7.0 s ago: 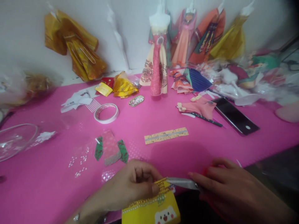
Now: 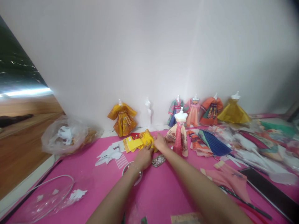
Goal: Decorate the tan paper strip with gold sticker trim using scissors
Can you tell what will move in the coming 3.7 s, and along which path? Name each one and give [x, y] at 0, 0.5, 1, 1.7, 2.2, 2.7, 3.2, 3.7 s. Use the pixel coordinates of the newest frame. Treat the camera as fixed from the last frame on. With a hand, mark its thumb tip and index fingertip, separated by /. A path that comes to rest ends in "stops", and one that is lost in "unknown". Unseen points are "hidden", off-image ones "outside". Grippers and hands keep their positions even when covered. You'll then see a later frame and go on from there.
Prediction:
mini mannequin in cream and pink dress: [179, 133] [179, 133] [179, 133] [179, 133] [179, 133] [179, 133] [186, 125] [188, 129]
left hand: [156, 155]/[156, 150] [156, 156]/[156, 151] [156, 157]/[155, 152] [155, 154]/[154, 149] [154, 152]/[153, 148] [151, 153]/[150, 148] [134, 158]/[135, 151] [129, 177]/[130, 170]

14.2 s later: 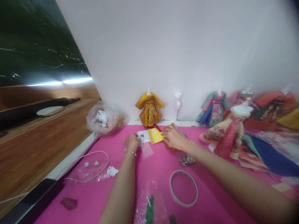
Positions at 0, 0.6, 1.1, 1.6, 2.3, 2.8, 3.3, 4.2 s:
white paper pieces: [139, 138] [133, 129] [125, 119] [125, 117] [126, 117] [128, 117] [129, 117] [130, 122]
striped clear rhinestone sheet: [147, 150] [147, 150] [147, 150] [145, 149] [146, 149] [148, 153] [155, 160] hidden
left hand: [139, 133]/[136, 132] [134, 127]/[131, 126] [126, 120]/[122, 119] [125, 117]/[122, 117] [126, 117]/[124, 117] [127, 117]/[125, 117] [128, 117]/[126, 117] [128, 121]/[127, 122]
right hand: [162, 139]/[161, 134] [187, 145]/[182, 147] [153, 162]/[151, 155] [147, 161]/[145, 155] [149, 164]/[147, 157] [149, 156]/[148, 149] [151, 155]/[152, 150] [139, 131]/[140, 127]

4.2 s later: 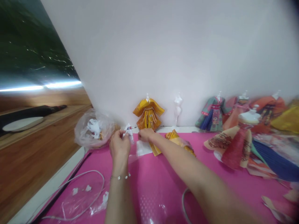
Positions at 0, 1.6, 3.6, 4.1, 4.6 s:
white paper pieces: [128, 131] [138, 144] stops
blue pleated doll skirt: [278, 159] [275, 153] [298, 131] outside [248, 141]
right hand: [138, 141]/[139, 136] [273, 151]/[275, 147] [284, 135]/[284, 131] [290, 134]/[290, 131] [249, 147]/[249, 143]

